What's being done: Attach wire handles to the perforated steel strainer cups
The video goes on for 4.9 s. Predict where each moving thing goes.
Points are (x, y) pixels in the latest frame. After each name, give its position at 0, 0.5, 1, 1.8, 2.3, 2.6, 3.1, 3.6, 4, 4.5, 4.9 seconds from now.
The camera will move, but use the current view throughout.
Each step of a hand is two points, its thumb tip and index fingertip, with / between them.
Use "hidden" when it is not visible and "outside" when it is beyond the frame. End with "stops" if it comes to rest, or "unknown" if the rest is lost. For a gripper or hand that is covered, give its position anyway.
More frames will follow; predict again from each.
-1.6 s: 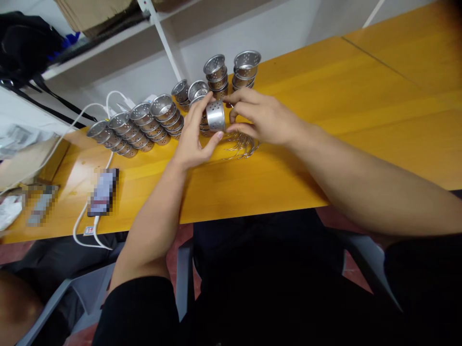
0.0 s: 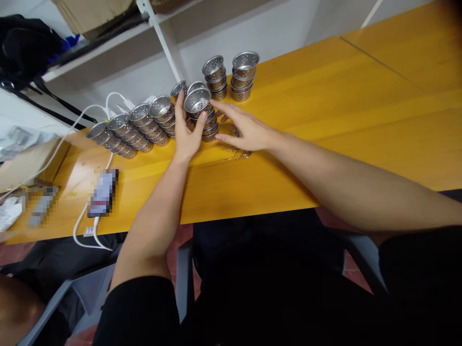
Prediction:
perforated steel strainer cup: (197, 103) (200, 105) (203, 105) (232, 81) stops
stack of steel strainer cups: (209, 126) (209, 126) (209, 126) (229, 106) stops
perforated steel strainer cup: (245, 63) (245, 63) (245, 63) (245, 63) (244, 62) (249, 58) (226, 83) (213, 123) (214, 122) (211, 123) (211, 129)
perforated steel strainer cup: (244, 76) (244, 76) (244, 76) (244, 76) (249, 74) (249, 70) (225, 99) (212, 134) (215, 140) (213, 148) (216, 156)
left hand: (202, 119)/(183, 89) (205, 119)/(190, 91) (209, 124)/(190, 91) (209, 133)/(203, 112) (212, 134)/(206, 116) (213, 135)/(206, 117) (216, 133)/(200, 96) (225, 142)/(215, 108) (225, 143)/(212, 109) (214, 135)/(211, 113) (213, 135)/(214, 120)
right hand: (215, 140)/(204, 103) (215, 135)/(205, 100) (213, 144)/(210, 95) (247, 93)/(255, 69) (246, 88)/(244, 70) (248, 81)/(250, 66) (232, 112)/(229, 98) (220, 141)/(223, 132) (219, 125)/(220, 125) (223, 133)/(214, 125) (223, 141)/(224, 141)

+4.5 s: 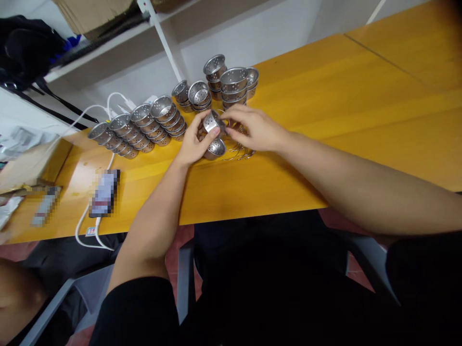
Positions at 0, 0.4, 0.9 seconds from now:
left hand: (216, 135)/(212, 112) (214, 135)/(215, 120) (201, 129)/(206, 117)
right hand: (224, 133)/(216, 125) (225, 142)/(225, 142) (228, 125)/(232, 120)

